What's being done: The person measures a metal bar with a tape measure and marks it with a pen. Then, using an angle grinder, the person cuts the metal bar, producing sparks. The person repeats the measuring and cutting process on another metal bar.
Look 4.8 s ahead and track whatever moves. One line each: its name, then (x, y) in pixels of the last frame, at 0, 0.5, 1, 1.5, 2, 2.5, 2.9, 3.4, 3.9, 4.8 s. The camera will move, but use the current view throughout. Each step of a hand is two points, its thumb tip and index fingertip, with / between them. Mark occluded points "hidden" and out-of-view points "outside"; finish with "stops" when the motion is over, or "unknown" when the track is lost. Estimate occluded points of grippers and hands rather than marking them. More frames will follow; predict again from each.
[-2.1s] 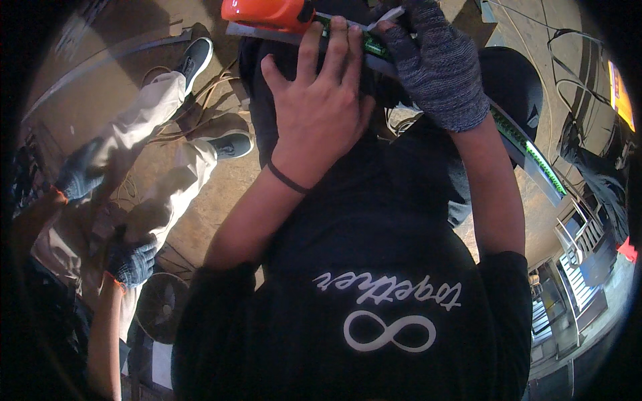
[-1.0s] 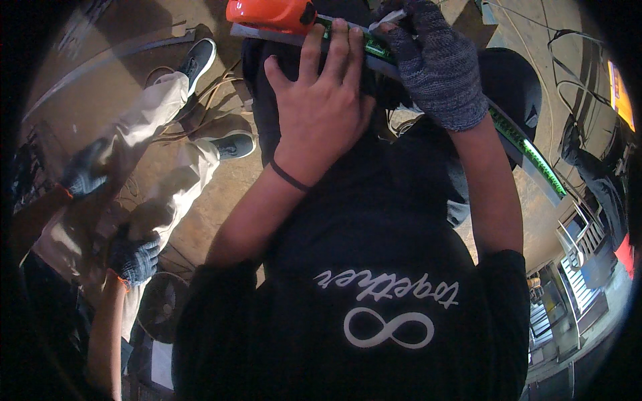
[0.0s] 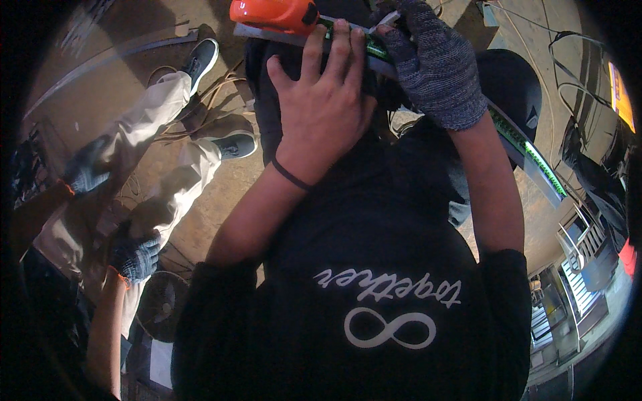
orange tape measure with green blade: (274, 12) (273, 13) (273, 20) outside outside outside stops
white marking pen: (386, 21) (402, 11) (474, 4) (579, 152) (549, 137) (553, 127) (593, 207) hidden hidden (470, 101)
long flat metal bar: (386, 68) (389, 74) (393, 81) (406, 102) (412, 159) (378, 97) (434, 93) outside (453, 1) (471, 76)
left hand: (364, 94)/(359, 33) (357, 97)/(357, 34) (270, 33)/outside outside outside outside (291, 65)/(295, 34) outside outside (451, 50)/(454, 41)
right hand: (382, 25)/outside (394, 21)/outside (461, 11)/outside (569, 156)/(576, 142) (544, 145)/(552, 136) (544, 126)/(551, 116) (583, 203)/(591, 189) (472, 118)/(474, 116) (476, 69)/(473, 68) (446, 113)/(446, 112)

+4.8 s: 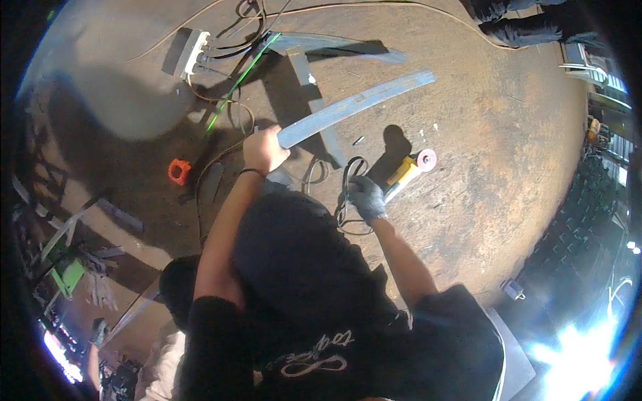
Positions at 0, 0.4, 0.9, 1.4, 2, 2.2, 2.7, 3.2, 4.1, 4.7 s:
long flat metal bar: (346, 107) (343, 117) (358, 130) (359, 135) (359, 135) (359, 135) (359, 135) (359, 135) hidden (238, 81)
yellow angle grinder: (407, 172) (407, 172) (428, 191) (488, 331) (493, 292) (496, 278) (501, 258) (473, 231) (454, 210) (455, 211)
left hand: (286, 148)/(280, 135) (282, 148)/(282, 115) (275, 214)/(271, 197) (426, 328)/(449, 294) (427, 289)/(430, 277) (425, 286)/(429, 274) (421, 276)/(432, 253) (292, 153)/(300, 155) unknown
right hand: (350, 185)/(353, 180) (385, 177)/(393, 182) (412, 208)/(419, 187) (501, 358)/(502, 304) (496, 318)/(502, 266) (506, 293)/(500, 246) (482, 258)/(491, 221) (460, 238)/(461, 216) (441, 210)/(442, 198) (437, 212)/(438, 197)

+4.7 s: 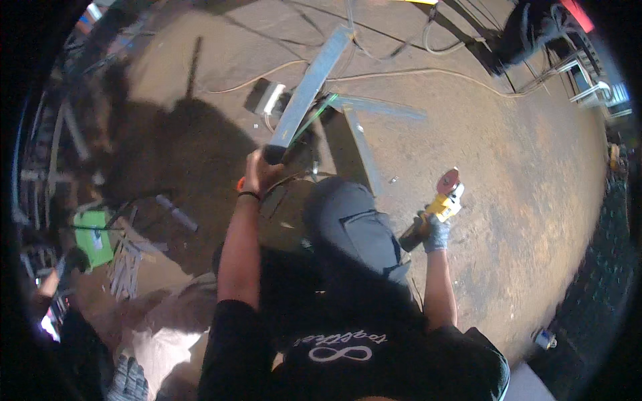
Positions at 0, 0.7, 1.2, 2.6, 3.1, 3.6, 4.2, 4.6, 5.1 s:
long flat metal bar: (296, 108) (351, 187) (360, 184) (298, 119) (290, 134) (295, 101) (345, 149) (358, 187) (349, 184)
yellow angle grinder: (439, 210) (432, 222) (434, 211) (451, 221) (443, 216) (454, 224) (433, 233) (437, 231) (432, 224)
left hand: (280, 165)/(277, 152) (338, 192)/(339, 182) (349, 194)/(355, 178) (338, 113)/(334, 97) (326, 109)/(326, 100) (339, 103)/(341, 95) (346, 162)/(331, 161) (365, 194)/(351, 188) (339, 193)/(337, 178)
right hand: (428, 215)/(432, 207) (425, 230)/(427, 221) (424, 220)/(429, 213) (438, 228)/(440, 226) (435, 231)/(436, 230) (435, 233)/(438, 231) (424, 237)/(428, 234) (427, 237)/(432, 233) (423, 233)/(429, 225)

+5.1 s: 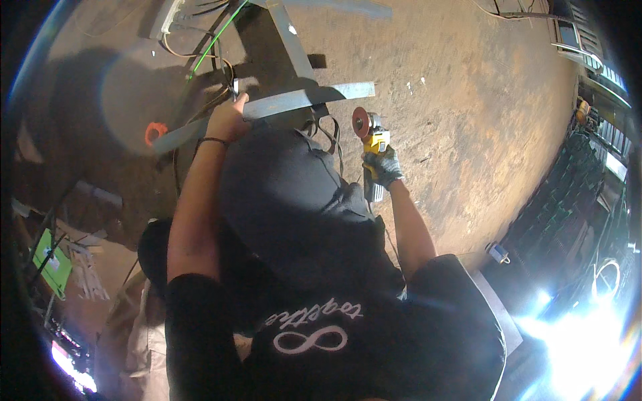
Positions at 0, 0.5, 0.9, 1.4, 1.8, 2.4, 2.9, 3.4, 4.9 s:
long flat metal bar: (263, 107) (278, 107) stops
yellow angle grinder: (375, 145) (379, 137) (374, 134) (373, 130) (373, 128) (372, 127) (371, 126) (370, 125) (374, 121)
left hand: (250, 122)/(245, 102) (262, 120)/(260, 98) (262, 123)/(261, 97) (266, 121)/(261, 100) (263, 120)/(262, 101) (260, 117)/(262, 99) (260, 114)/(262, 100) (261, 115)/(263, 99) (266, 114)/(266, 98)
right hand: (364, 158)/(371, 147) (372, 145)/(374, 140) (380, 119)/(370, 131) (375, 113)/(369, 127) stops

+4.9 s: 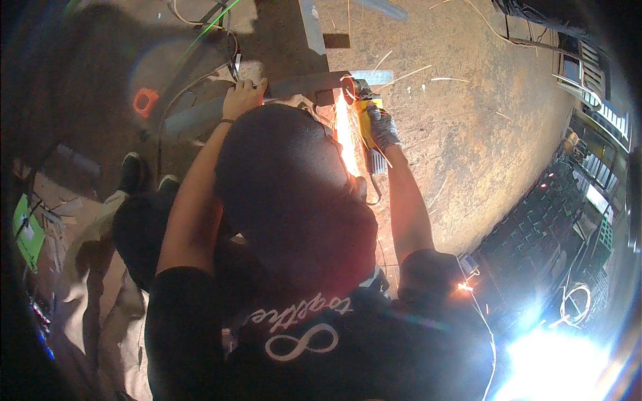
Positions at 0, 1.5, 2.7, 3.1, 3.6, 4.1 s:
right hand: (367, 105)/(368, 113) (368, 92)/(360, 98) (374, 97)/(367, 110) (371, 101)/(364, 113) (370, 102)/(366, 115) (366, 105)/(367, 113)

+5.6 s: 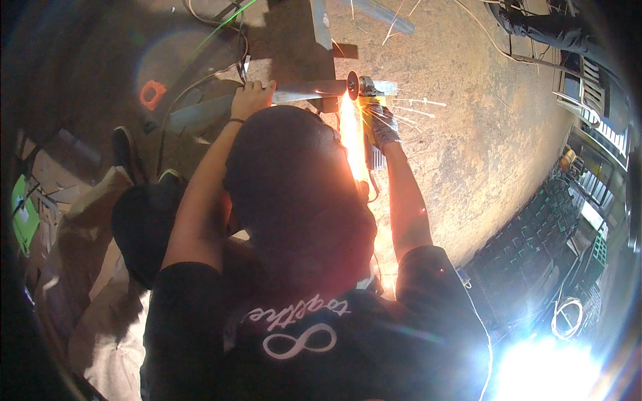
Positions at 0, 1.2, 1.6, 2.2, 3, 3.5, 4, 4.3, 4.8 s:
left hand: (272, 97)/(271, 83) (270, 95)/(272, 81) (271, 94)/(272, 82) (274, 91)/(274, 80) (268, 94)/(273, 81) (267, 89)/(275, 76) (278, 103)/(292, 81) stops
right hand: (372, 102)/(366, 105) (371, 102)/(369, 109) (375, 109)/(374, 116) (374, 109)/(373, 118) (362, 136)/(369, 127) (362, 135)/(369, 127) (361, 134)/(368, 123) (360, 133)/(365, 122) (360, 127)/(365, 118)

